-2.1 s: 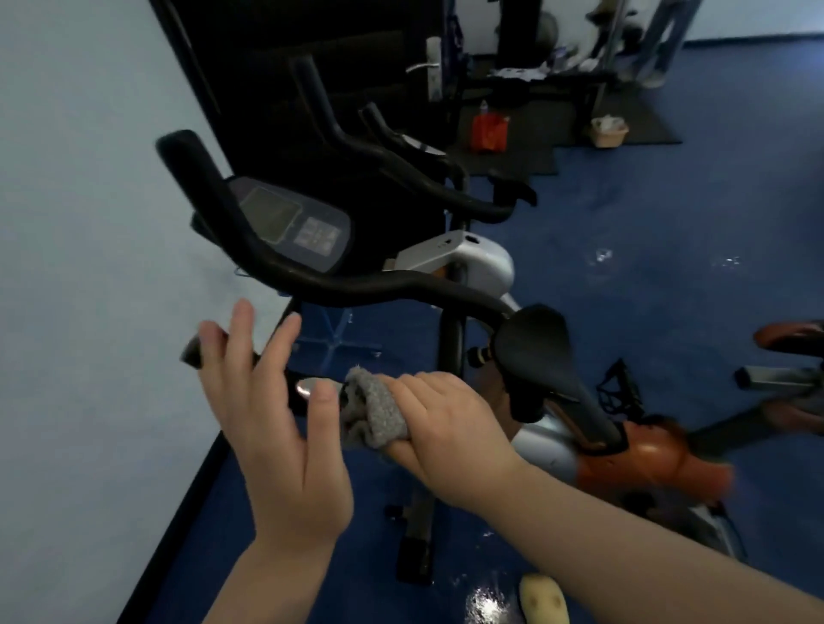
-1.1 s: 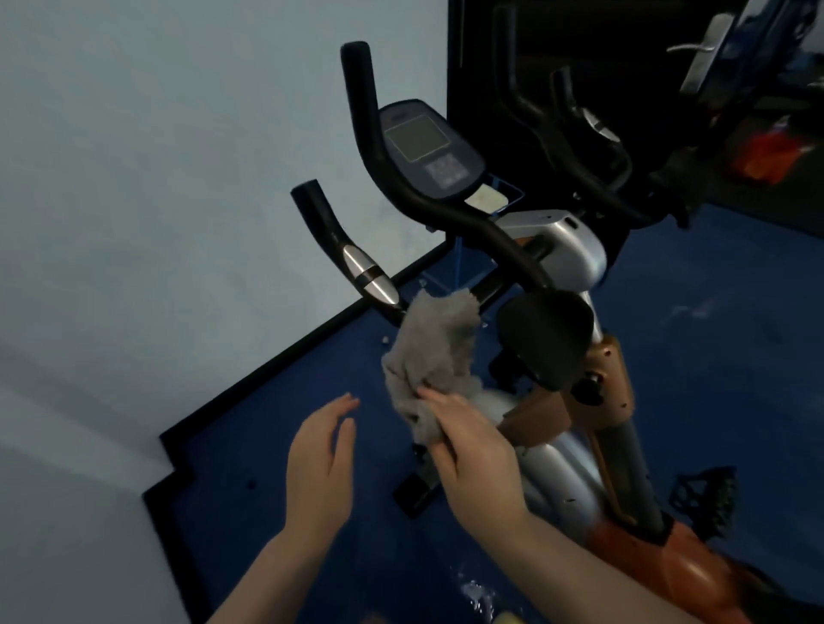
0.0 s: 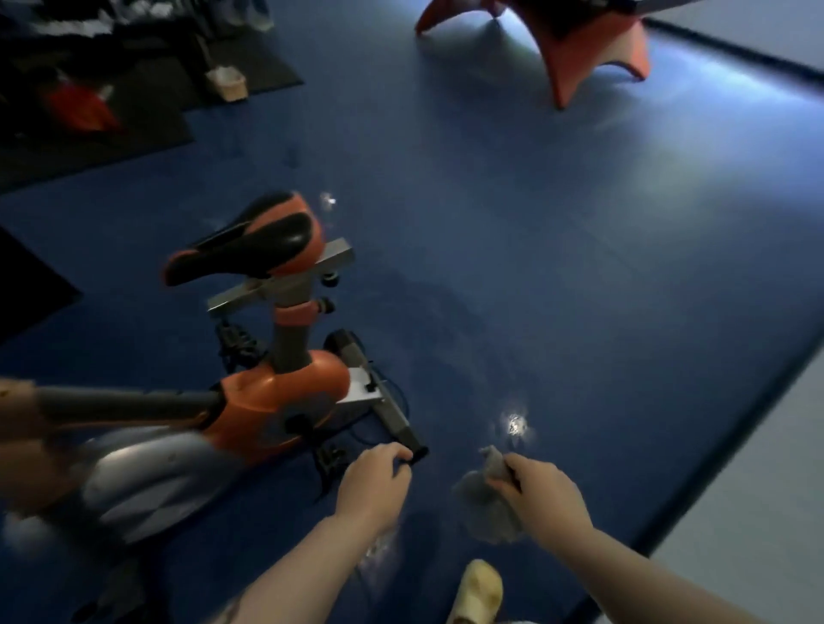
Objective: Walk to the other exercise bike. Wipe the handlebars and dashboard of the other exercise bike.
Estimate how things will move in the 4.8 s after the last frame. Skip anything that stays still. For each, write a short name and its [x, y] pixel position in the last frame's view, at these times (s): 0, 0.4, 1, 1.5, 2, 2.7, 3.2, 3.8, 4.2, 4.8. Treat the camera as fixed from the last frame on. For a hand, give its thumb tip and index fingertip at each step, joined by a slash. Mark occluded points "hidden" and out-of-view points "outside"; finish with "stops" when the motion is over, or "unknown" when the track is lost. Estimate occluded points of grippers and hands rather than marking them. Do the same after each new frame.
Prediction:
grey cleaning cloth: [489, 499] [558, 377] [536, 231] [459, 156] [356, 137] [218, 94] [147, 139] [25, 210] outside outside
left hand: [405, 461]/[413, 450] [475, 394]/[478, 389] [476, 245]/[479, 246] [434, 197]/[433, 198] [336, 172]/[332, 175] [228, 104]/[228, 116] [103, 132]/[122, 141] [69, 246]/[69, 231] [2, 283]/[13, 277] outside
right hand: [489, 474]/[505, 486] [552, 363]/[569, 378] [534, 224]/[541, 232] [457, 154]/[463, 156] [345, 131]/[351, 131] [197, 84]/[198, 79] [144, 138]/[137, 142] [11, 212]/[13, 213] outside outside

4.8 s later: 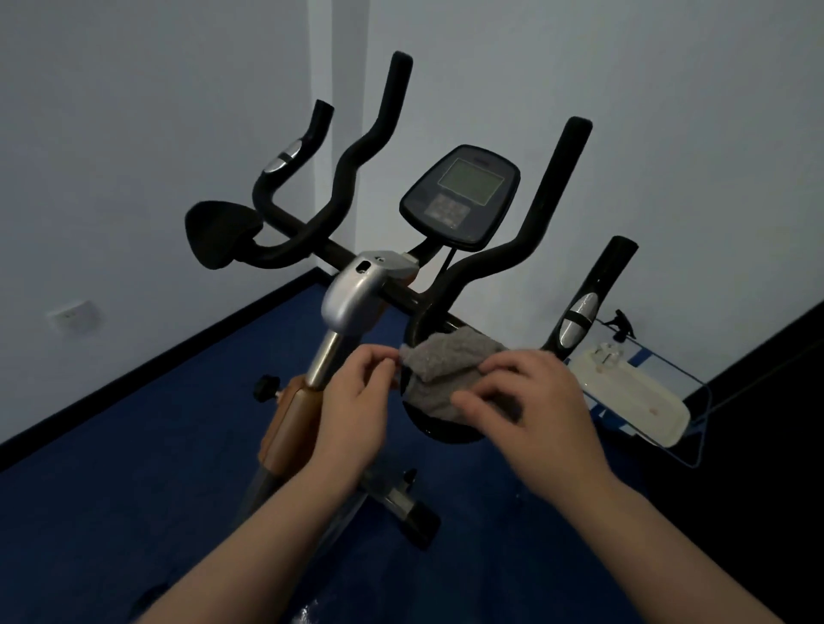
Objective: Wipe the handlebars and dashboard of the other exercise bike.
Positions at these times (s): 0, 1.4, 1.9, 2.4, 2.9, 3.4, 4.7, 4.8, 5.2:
grey cleaning cloth: [451, 371] [421, 384] [524, 352] [457, 324] [456, 326] [539, 349] [600, 254] [613, 251] [589, 284]
left hand: [389, 360]/[407, 359] [390, 371]/[421, 384] [409, 356]/[425, 347] [442, 337]/[449, 337] [447, 343]/[454, 338] [524, 313]/[552, 303] [554, 306]/[557, 349] stops
right hand: [450, 396]/[463, 391] [438, 427]/[426, 397] [535, 344]/[535, 338] [445, 338]/[449, 329] [446, 332]/[450, 325] [550, 328]/[552, 336] [636, 239]/[603, 233] [632, 251]/[602, 244] [605, 264]/[587, 258]

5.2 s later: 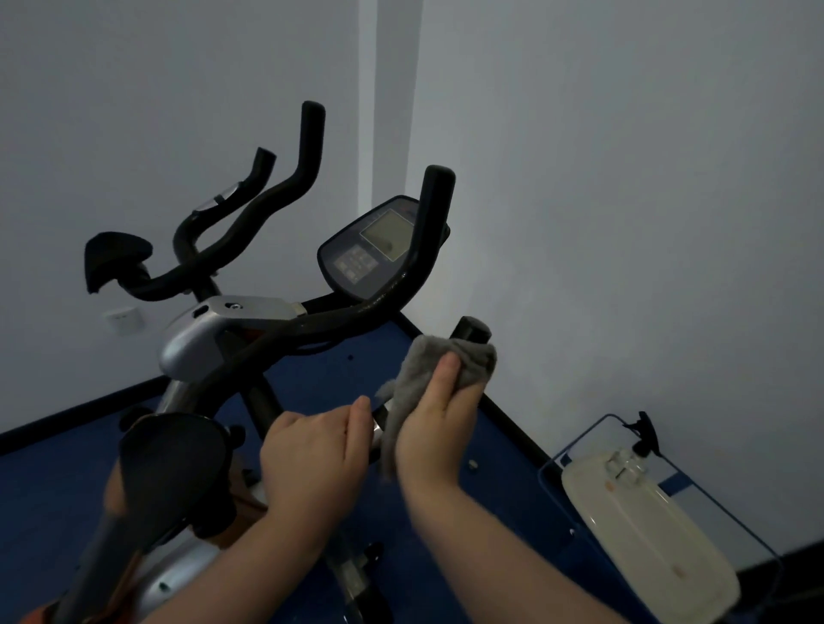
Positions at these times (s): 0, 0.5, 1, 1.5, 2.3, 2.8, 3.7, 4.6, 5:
grey cleaning cloth: [427, 376] [456, 349] [426, 339] [308, 438] [290, 457] [302, 462] [306, 450] [384, 402] [272, 417]
left hand: [363, 397]/[357, 456] [362, 398]/[356, 457] [360, 398]/[354, 453] [252, 414]/[270, 408] [151, 410]/[180, 413] [195, 387]/[201, 389] [151, 387]/[183, 387] [207, 376]/[229, 383] [142, 378]/[169, 378]
right hand: [444, 353]/[442, 340] [469, 284]/[452, 327] [430, 328]/[442, 333] [306, 466]/[339, 445] [257, 444]/[256, 417] [302, 467]/[313, 433] [230, 381]/[246, 380] [390, 371]/[418, 383] [244, 417]/[289, 411]

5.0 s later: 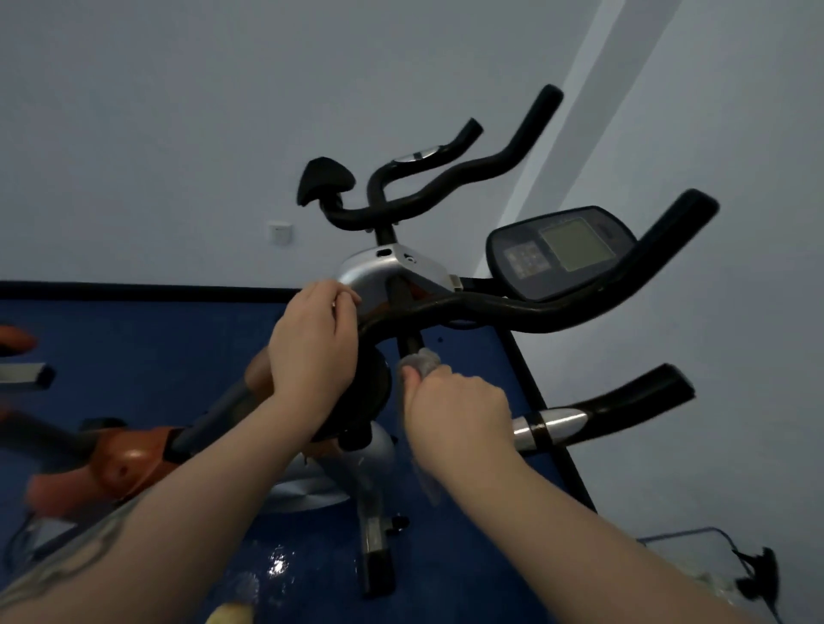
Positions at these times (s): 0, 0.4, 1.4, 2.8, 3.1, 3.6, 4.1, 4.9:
grey cleaning cloth: [420, 373] [418, 376] [399, 335] [400, 342] [462, 310] [529, 240] [497, 297] [471, 278]
left hand: [340, 293]/[356, 302] [331, 297]/[351, 312] [323, 315]/[324, 307] [371, 284]/[378, 281] [372, 286]/[381, 286] [373, 283]/[385, 281] [372, 282]/[384, 276] [366, 282]/[371, 278]
right hand: [402, 362]/[431, 374] [402, 398]/[437, 359] [397, 310]/[384, 303] [392, 319]/[377, 300] [477, 277]/[454, 262] [544, 207]/[555, 190] [517, 271]/[511, 270] [476, 266]/[477, 255]

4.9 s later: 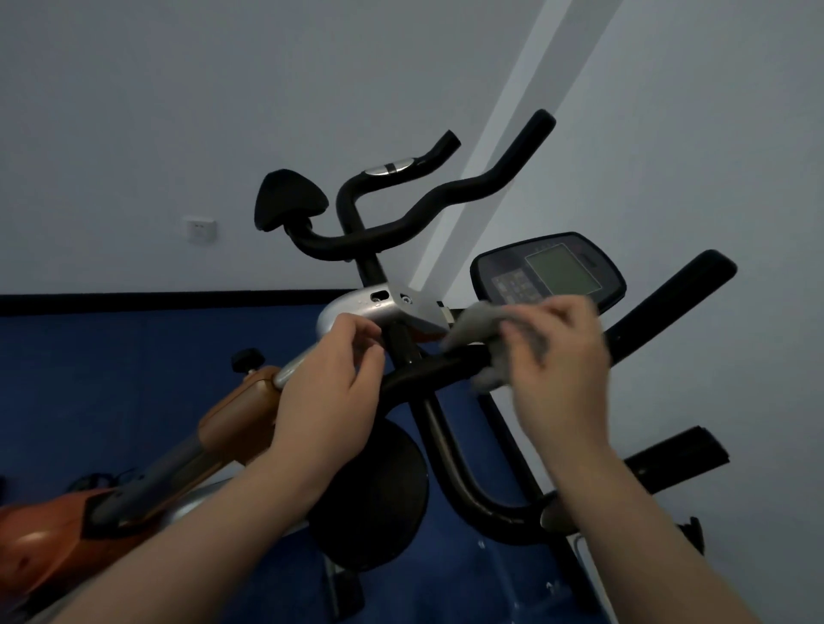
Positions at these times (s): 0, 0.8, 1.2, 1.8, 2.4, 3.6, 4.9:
grey cleaning cloth: [496, 337] [565, 348] [545, 363] [575, 365] [612, 342] [595, 361] [764, 265]
left hand: [376, 345]/[382, 340] [490, 302]/[504, 304] [521, 322]/[515, 347] [517, 310]/[519, 335] [508, 305]/[508, 330] [412, 309]/[431, 313] [572, 313]/[586, 315]
right hand: [503, 325]/[499, 310] [558, 346]/[579, 329] [550, 366]/[542, 349] [564, 355]/[588, 347] [610, 345]/[616, 329] [607, 344]/[610, 348] [735, 266]/[752, 247]

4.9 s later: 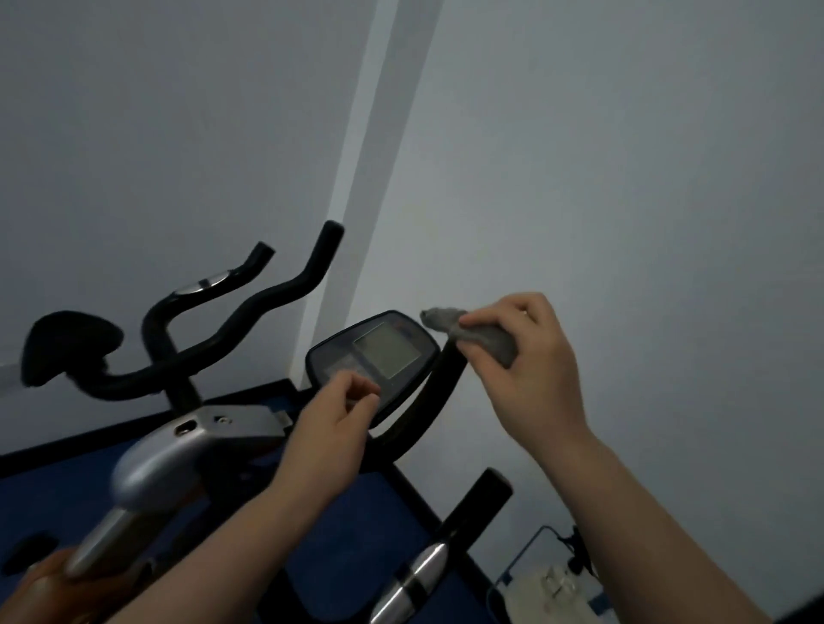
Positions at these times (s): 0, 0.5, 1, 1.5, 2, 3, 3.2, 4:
grey cleaning cloth: [474, 335] [499, 350] [469, 336] [459, 414] [412, 395] [255, 487] [254, 433] [201, 464]
left hand: [372, 397]/[381, 397] [389, 392]/[407, 415] [397, 395]/[407, 414] [394, 396]/[402, 420] [332, 421]/[345, 422] [170, 493]/[185, 489] [159, 499]/[177, 497] [167, 501]/[178, 503]
right hand: [458, 339]/[463, 323] [481, 346]/[483, 332] [463, 314]/[455, 301] [455, 366]/[437, 381] [402, 403]/[402, 404] [235, 462]/[234, 450] [241, 431]/[238, 405] [180, 475]/[181, 463]

